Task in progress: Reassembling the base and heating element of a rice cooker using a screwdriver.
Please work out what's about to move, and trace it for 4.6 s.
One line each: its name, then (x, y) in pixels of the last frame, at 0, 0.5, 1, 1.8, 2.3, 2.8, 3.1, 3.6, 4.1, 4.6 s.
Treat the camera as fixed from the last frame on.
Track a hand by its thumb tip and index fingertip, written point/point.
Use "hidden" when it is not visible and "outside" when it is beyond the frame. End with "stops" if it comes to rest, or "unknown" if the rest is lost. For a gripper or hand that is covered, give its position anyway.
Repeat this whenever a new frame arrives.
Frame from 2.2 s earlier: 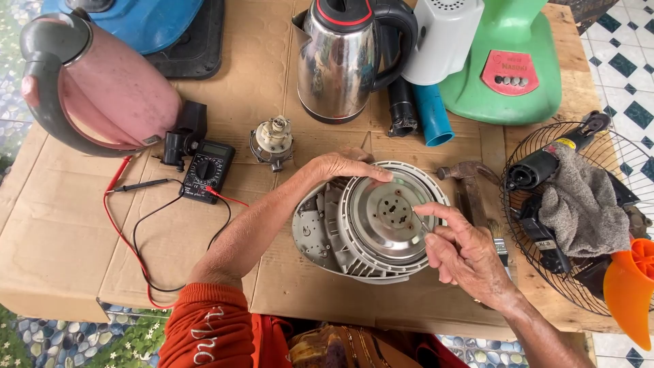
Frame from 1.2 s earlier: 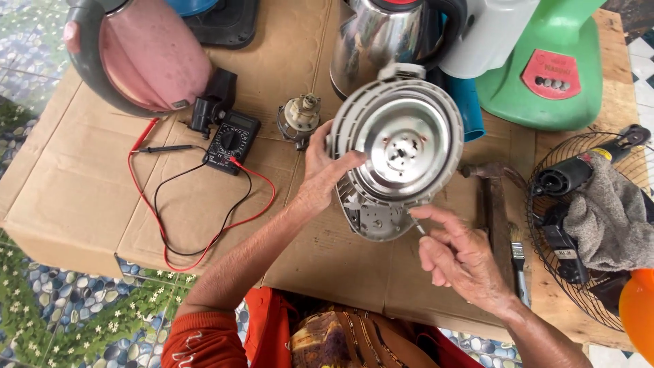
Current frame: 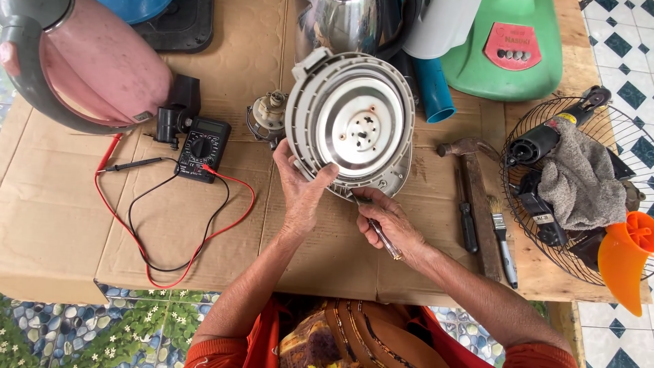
rice cooker lid assembly with round metal plate: (353, 128) (344, 128) (342, 128) (344, 128) (338, 127) (337, 129) (353, 136) (359, 140) (358, 144) (355, 145)
small screwdriver: (376, 228) (383, 218) (384, 217) (380, 217) (382, 216) (391, 216) (413, 219) (432, 231) (461, 214) (466, 225)
left hand: (337, 164)/(290, 136) (331, 163)/(285, 137) (328, 164)/(285, 139) (329, 164)/(286, 139) (322, 160)/(283, 143) (319, 162)/(283, 148) (331, 166)/(302, 150) (327, 160)/(310, 150) (325, 166)/(308, 153) (322, 171)/(307, 155)
right hand: (361, 206)/(354, 192) (362, 202)/(351, 190) (362, 202)/(349, 188) (359, 201)/(350, 192) (361, 200)/(351, 189) (370, 200)/(361, 188) (395, 199)/(385, 190) (417, 219)/(398, 203) (463, 212)/(452, 201) (481, 241)/(458, 225)

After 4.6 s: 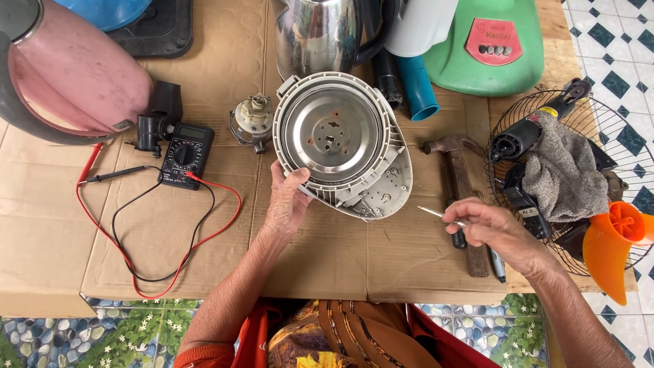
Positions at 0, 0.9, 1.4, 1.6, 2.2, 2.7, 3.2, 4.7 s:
small screwdriver: (453, 220) (422, 227) (404, 232) (408, 219) (380, 197) (377, 195) (375, 194) hidden
right hand: (467, 235)/(445, 220) (424, 233)/(424, 231) (401, 245)/(402, 237) (400, 233)/(396, 226) (369, 205)/(371, 188) (369, 199)/(369, 186) (367, 200)/(368, 186) (354, 213)/(334, 208)

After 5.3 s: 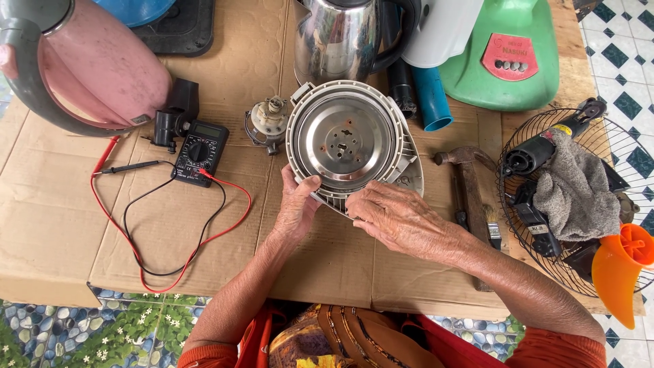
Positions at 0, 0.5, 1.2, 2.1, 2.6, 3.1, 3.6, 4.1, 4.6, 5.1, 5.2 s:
right hand: (352, 221)/(355, 217) (353, 223)/(359, 220) (348, 222)/(348, 219) (359, 212)/(360, 209) (357, 215)/(359, 212) (360, 215)/(361, 213) (361, 217)/(360, 214) (361, 218)/(362, 215) (365, 217)/(366, 212) stops

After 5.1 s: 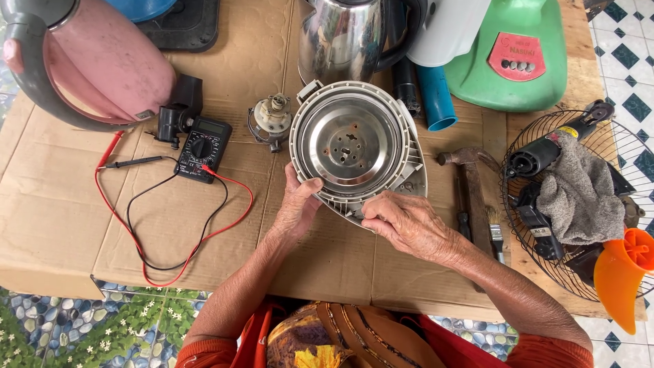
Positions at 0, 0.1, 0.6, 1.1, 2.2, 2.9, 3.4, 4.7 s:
rice cooker lid assembly with round metal plate: (355, 151) (355, 151) (355, 151) (355, 151) (346, 147) (340, 140) (336, 137) (356, 123)
small screwdriver: (363, 215) (363, 216) (366, 215) (359, 215) (388, 219) (389, 220) (388, 223) (411, 238)
left hand: (323, 179)/(307, 161) (324, 179)/(308, 159) (323, 180)/(307, 159) (323, 180)/(306, 158) (316, 178)/(299, 152) (307, 180)/(285, 138) (304, 180)/(287, 138) (319, 165)/(302, 131)
right hand: (365, 221)/(366, 217) (367, 220)/(367, 215) (368, 219)/(372, 214) (362, 231)/(364, 230) (388, 224)/(393, 221) (387, 226)/(391, 223) (387, 232)/(393, 228) (355, 224)/(351, 221)

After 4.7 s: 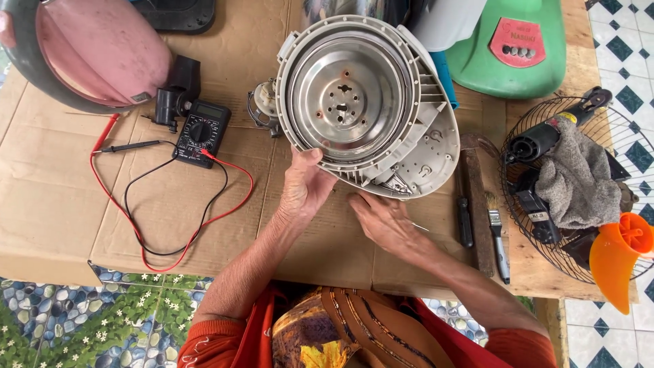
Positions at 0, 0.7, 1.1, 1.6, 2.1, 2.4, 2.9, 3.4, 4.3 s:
rice cooker lid assembly with round metal plate: (362, 107) (364, 129) (384, 140) (412, 128) (415, 125) (414, 124) (422, 127) (431, 111) (415, 80)
small screwdriver: (414, 225) hidden hidden hidden hidden hidden (421, 176) hidden hidden
left hand: (324, 150)/(306, 116) (329, 163)/(309, 144) (350, 164)/(327, 143) (382, 114)/(368, 91) (367, 109)/(354, 93) (363, 135)/(356, 124) (383, 138)/(376, 128) (389, 149)/(386, 126) (392, 181)/(374, 134)
right hand: (358, 211)/(355, 208) (359, 247)/(366, 245) (388, 260)/(389, 261) (406, 185)/(402, 183) (392, 164)/(392, 165) (392, 166)/(392, 165) (403, 169)/(405, 170) (425, 166)/(424, 168) (408, 173)/(414, 178)

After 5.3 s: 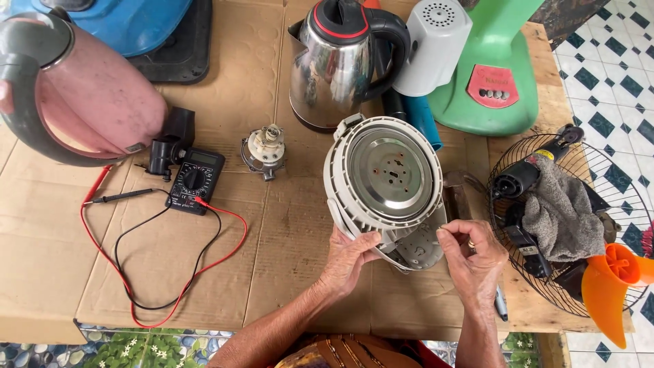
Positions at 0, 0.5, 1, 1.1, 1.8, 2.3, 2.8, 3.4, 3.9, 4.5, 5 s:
rice cooker lid assembly with round metal plate: (386, 189) (376, 184) (370, 186) stops
small screwdriver: hidden hidden hidden hidden hidden (413, 263) (374, 236) (367, 216) (389, 220) (402, 225) (393, 224)
left hand: (379, 237)/(361, 210) (363, 212)/(355, 197) (328, 243)/(324, 225) (345, 253)/(348, 236) (362, 260)/(361, 260) (392, 271)/(396, 267) (377, 251)/(377, 244) (374, 232)/(375, 227) (371, 227)/(375, 225) (374, 214)/(376, 216) (369, 215)/(372, 219)
right hand: (440, 231)/(447, 231) (405, 224)/(409, 224) (381, 236)/(386, 233) (370, 245)/(374, 242) (366, 261)/(369, 261) (418, 302)/(407, 306) (399, 283)/(388, 261) (371, 243)/(379, 217) (399, 237)/(394, 210) (381, 216)/(380, 210) (374, 214)/(375, 217)

